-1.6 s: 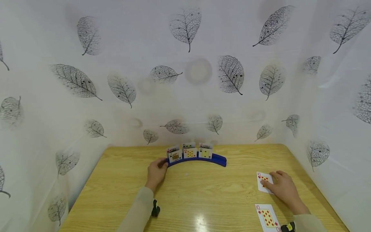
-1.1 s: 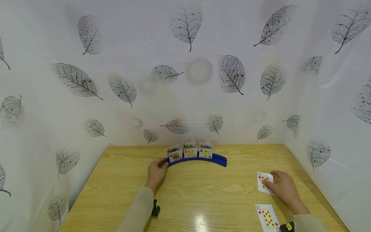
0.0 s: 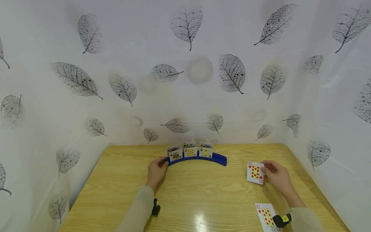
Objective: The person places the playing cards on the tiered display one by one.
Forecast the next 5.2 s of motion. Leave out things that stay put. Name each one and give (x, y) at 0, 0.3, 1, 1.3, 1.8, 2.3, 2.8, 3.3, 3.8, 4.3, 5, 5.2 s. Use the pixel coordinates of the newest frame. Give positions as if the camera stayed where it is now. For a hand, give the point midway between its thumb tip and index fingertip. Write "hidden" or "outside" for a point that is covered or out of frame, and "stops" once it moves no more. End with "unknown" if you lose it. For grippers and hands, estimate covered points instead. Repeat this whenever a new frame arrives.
ten of hearts playing card: (256, 173) (250, 168) (240, 159) (235, 156) (231, 152) (228, 150) (223, 150) stops
right hand: (262, 166) (257, 162) (246, 155) (242, 152) (238, 149) (234, 148) (230, 148) (228, 147) (227, 148) (227, 148) (231, 151) (234, 152)

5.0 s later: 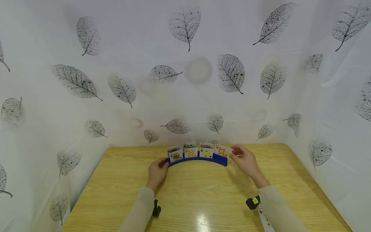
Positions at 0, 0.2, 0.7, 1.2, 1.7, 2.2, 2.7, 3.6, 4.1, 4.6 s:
ten of diamonds playing card: (265, 220) (265, 220) (265, 220) (265, 220) (265, 220) (265, 220) (269, 219) (269, 216) (269, 216) (258, 201)
right hand: (231, 151) (235, 153) (247, 160) (256, 172) (266, 190) (269, 204) (268, 207) (268, 207) (270, 205) (262, 195)

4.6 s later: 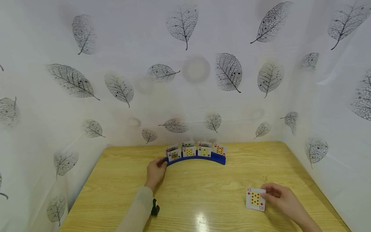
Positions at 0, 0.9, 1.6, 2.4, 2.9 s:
ten of diamonds playing card: (256, 199) (235, 171) (224, 160) (219, 154) (218, 154)
right hand: (260, 192) (240, 168) (230, 159) (224, 154) (223, 154)

